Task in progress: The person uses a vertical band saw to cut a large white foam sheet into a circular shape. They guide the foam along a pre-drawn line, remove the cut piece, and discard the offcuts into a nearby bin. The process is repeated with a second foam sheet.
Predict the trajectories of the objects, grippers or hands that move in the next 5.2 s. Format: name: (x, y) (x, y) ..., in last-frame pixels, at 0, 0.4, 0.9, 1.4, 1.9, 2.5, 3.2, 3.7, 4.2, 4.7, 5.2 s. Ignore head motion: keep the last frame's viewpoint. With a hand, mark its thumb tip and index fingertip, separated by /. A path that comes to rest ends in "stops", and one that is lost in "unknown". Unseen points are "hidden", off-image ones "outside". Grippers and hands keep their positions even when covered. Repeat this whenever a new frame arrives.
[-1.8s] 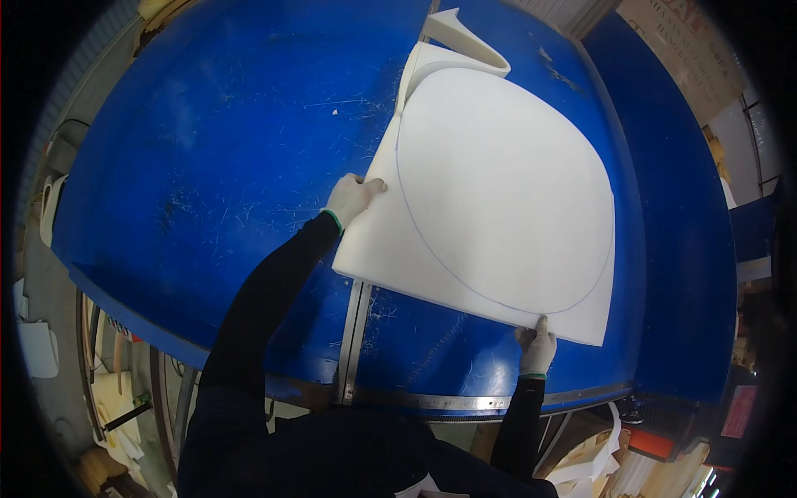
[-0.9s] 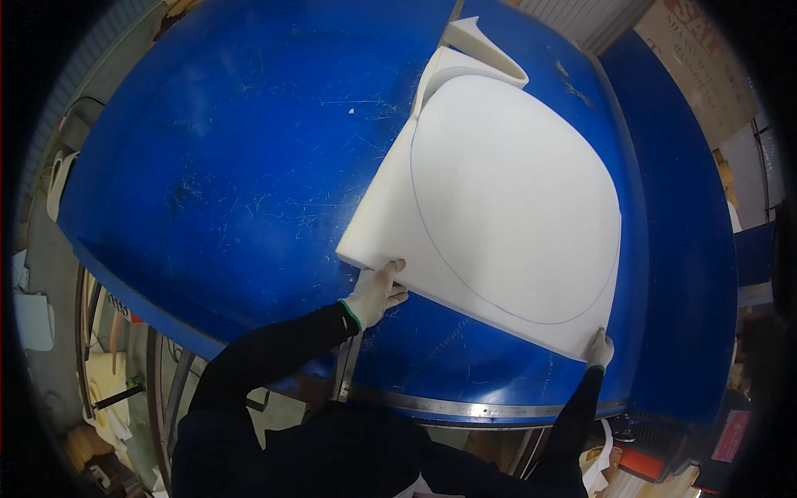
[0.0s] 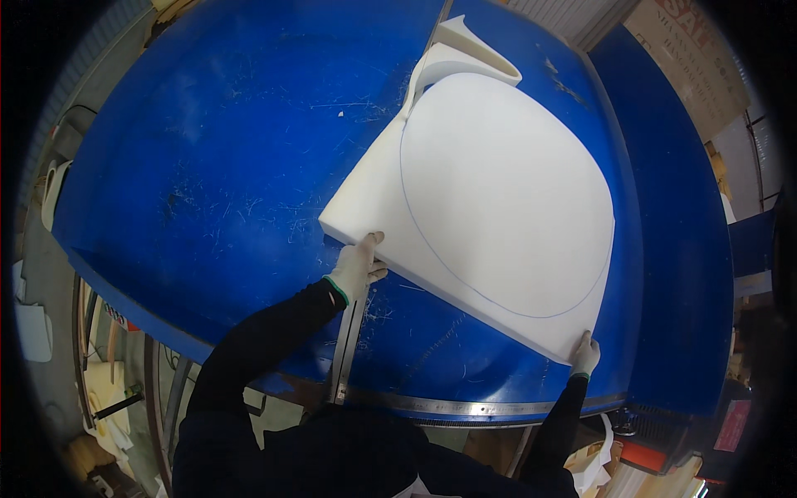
left hand: (383, 232)/(383, 244) (377, 217)/(379, 233) (372, 193)/(374, 212) (368, 168)/(370, 186) (367, 148)/(366, 166) (370, 129)/(366, 150) (378, 109)/(372, 128) (376, 116)/(373, 133) (417, 210)/(387, 185) (409, 201)/(386, 176) (408, 183)/(386, 162)
right hand: (590, 332)/(585, 338) (585, 335)/(578, 342) (575, 342)/(568, 350) (561, 347)/(554, 356) (545, 350)/(539, 358) (526, 354)/(519, 362) (497, 356)/(492, 365) (510, 361)/(496, 374) (586, 303)/(574, 302) (579, 308)/(569, 308) (574, 310)/(560, 317)

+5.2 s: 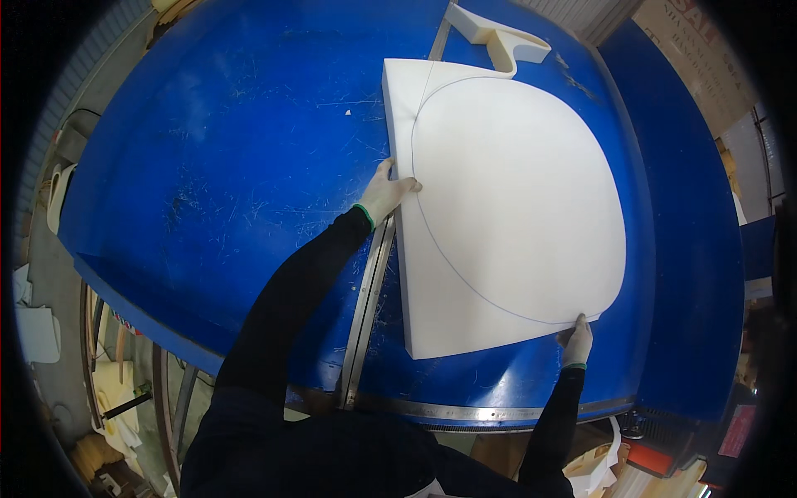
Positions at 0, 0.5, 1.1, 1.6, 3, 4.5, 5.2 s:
left hand: (417, 184)/(394, 161) (414, 171)/(380, 162) (411, 152)/(383, 154) (408, 191)/(378, 181) (403, 182)/(382, 180) (405, 240)/(403, 258) (391, 213)/(393, 226)
right hand: (585, 314)/(571, 321) (576, 318)/(561, 323) (564, 323)/(549, 328) (598, 317)/(591, 331) (596, 296)/(588, 304) (605, 285)/(599, 292) (595, 300)/(589, 308)

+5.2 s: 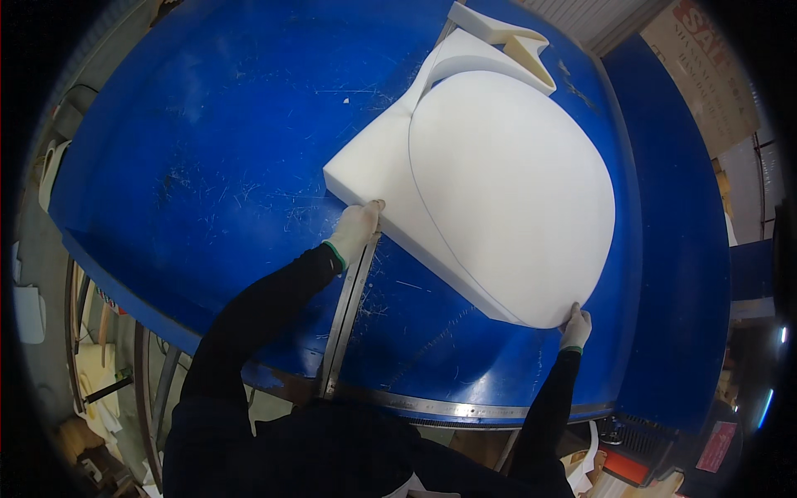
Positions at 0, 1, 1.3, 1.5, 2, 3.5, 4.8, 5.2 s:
white foam sheet with round outline: (507, 199) (509, 204) (510, 206) (509, 207) (509, 208) (510, 219) (506, 205) (503, 203)
long white foam offcut strip: (471, 50) (485, 54) (489, 54) (493, 54) (500, 55) (513, 70) (507, 64) (504, 64)
left hand: (381, 203)/(382, 216) (366, 157)/(371, 174) (366, 145)/(368, 165) (365, 138)/(363, 158) (369, 121)/(366, 138) (379, 119)/(385, 123) (392, 102)/(395, 103) (391, 95)/(394, 102)
right hand: (578, 302)/(572, 310) (551, 325)/(542, 334) (541, 329)/(532, 339) (533, 333)/(524, 341) (515, 336)/(506, 344) (544, 327)/(532, 329) (531, 320)/(519, 320) (522, 320)/(511, 321)

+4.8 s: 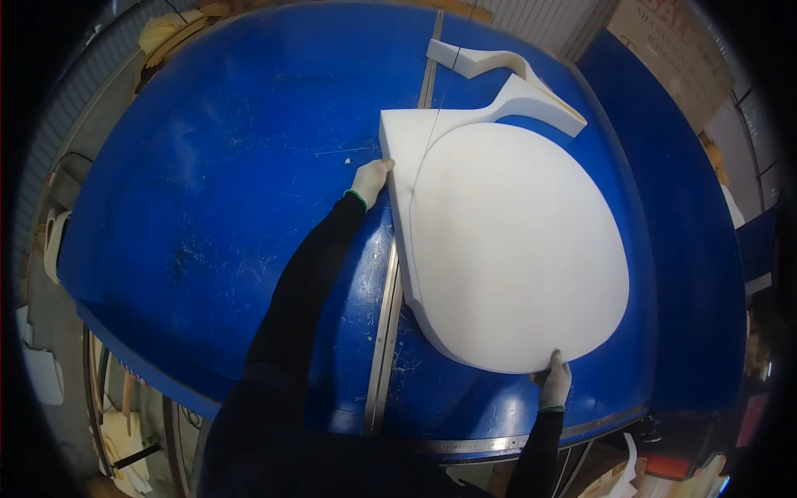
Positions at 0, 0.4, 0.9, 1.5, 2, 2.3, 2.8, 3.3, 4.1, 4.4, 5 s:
white foam sheet with round outline: (518, 244) (515, 243) (520, 249) (514, 246) (512, 246) (513, 249) (516, 253) (512, 257) (518, 266) stops
long white foam offcut strip: (496, 105) (492, 105) (470, 159) stops
left hand: (392, 160)/(395, 160) (389, 154)/(393, 159) (417, 284)/(413, 292) (440, 320)/(437, 321) (435, 316)/(434, 323) (435, 314)/(430, 323) (435, 312)/(425, 315) (428, 310)/(421, 316) (427, 308)/(420, 314) (425, 306)/(417, 312) (424, 300)/(417, 307)
right hand: (561, 349)/(549, 351) (552, 350)/(541, 353) (604, 325)/(594, 342) (603, 318)/(595, 324) (602, 324)/(595, 329) (600, 329)/(593, 333) (599, 334)/(591, 337) (593, 340)/(585, 343) (590, 350)/(581, 352) (587, 353)/(578, 355) (585, 358)/(576, 360)

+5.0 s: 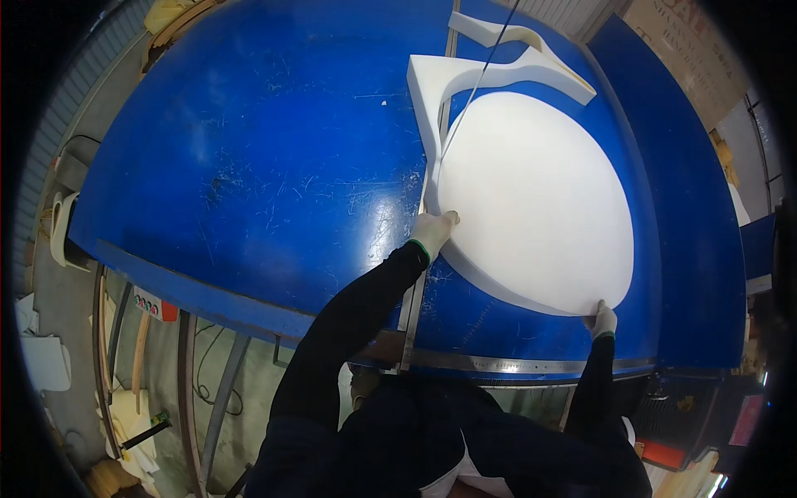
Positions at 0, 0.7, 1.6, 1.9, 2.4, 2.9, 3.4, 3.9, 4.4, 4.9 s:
white foam sheet with round outline: (536, 203) (535, 206) (534, 206) (536, 205) (530, 199) (543, 190) (556, 283) (571, 308) outside hidden
long white foam offcut strip: (476, 72) (476, 72) (476, 72) (459, 72) (450, 69) (414, 63) (314, 60) (282, 82) hidden hidden
left hand: (457, 216)/(450, 228) (459, 217)/(448, 225) (403, 137)/(395, 152) (445, 134)/(426, 147) (442, 134)/(436, 141) (346, 98)/(341, 102) (121, 203)/(117, 207) (141, 241)/(133, 237) (384, 459)/(385, 446) (405, 493)/(410, 482)
right hand: (603, 298)/(594, 302) (601, 302)/(596, 304) (559, 304)/(539, 317) (538, 290)/(517, 293) (533, 287)/(519, 285) (561, 283)/(551, 280) (570, 388)/(563, 383) (566, 379)/(562, 364) outside/(521, 493) unknown

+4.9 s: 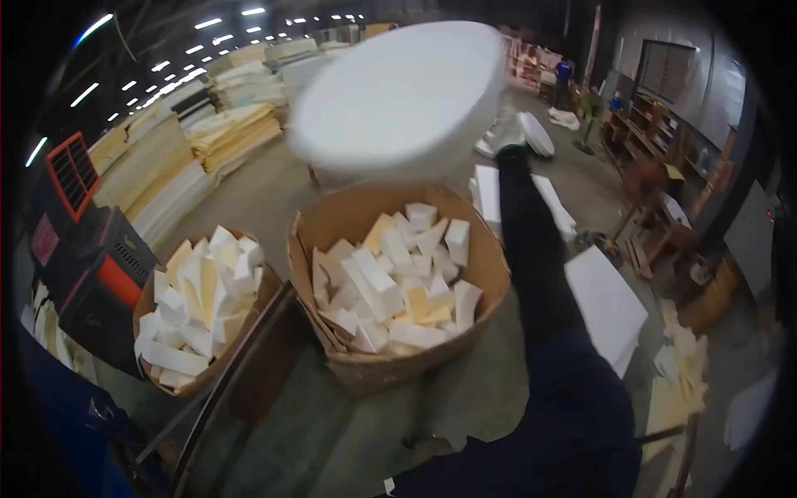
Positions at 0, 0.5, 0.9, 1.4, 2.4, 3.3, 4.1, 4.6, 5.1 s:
white foam sheet with round outline: (398, 97) (526, 89) (526, 89) hidden hidden hidden hidden hidden hidden
right hand: (482, 90)/(465, 88) (428, 345)/(434, 351) (473, 425)/(484, 427) (364, 471)/(369, 462) unknown

